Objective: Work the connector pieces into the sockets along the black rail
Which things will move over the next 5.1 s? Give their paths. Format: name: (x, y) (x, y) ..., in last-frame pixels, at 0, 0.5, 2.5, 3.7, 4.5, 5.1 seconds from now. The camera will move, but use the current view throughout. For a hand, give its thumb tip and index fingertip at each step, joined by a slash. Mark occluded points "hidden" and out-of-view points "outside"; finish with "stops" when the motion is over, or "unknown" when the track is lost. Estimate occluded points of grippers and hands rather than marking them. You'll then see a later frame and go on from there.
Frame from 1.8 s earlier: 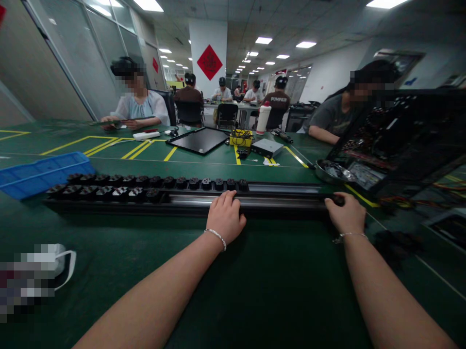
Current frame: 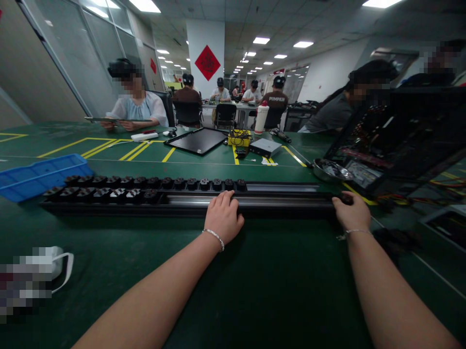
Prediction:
left hand: (240, 214)/(239, 206) (241, 214)/(238, 205) (240, 215)/(238, 206) (199, 193)/(197, 184) (182, 194)/(180, 184) (182, 194)/(178, 185)
right hand: (333, 199)/(340, 194) (335, 199)/(343, 193) (362, 213)/(368, 203) (262, 204)/(256, 194) (246, 207)/(248, 195) (233, 209)/(232, 200)

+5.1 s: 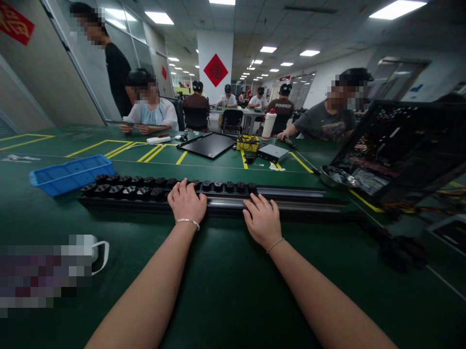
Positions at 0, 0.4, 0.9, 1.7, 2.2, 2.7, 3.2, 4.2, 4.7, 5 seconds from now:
left hand: (198, 194)/(194, 186) (194, 199)/(187, 186) (196, 200)/(193, 191) (193, 200)/(183, 182) (189, 199)/(187, 186) (190, 199)/(190, 188) (191, 200)/(191, 188) stops

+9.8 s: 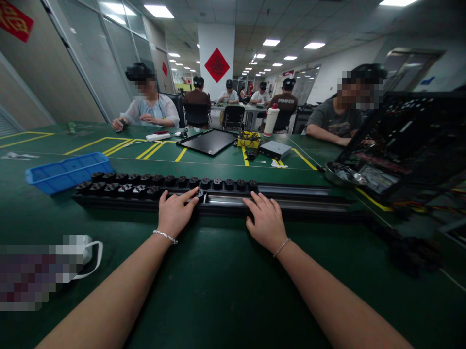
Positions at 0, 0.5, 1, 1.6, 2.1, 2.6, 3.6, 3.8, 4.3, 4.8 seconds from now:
left hand: (196, 198)/(196, 189) (196, 198)/(197, 189) (197, 198)/(200, 189) (198, 198)/(200, 191) (198, 198)/(201, 192) (197, 198)/(201, 192) (196, 199)/(203, 193) stops

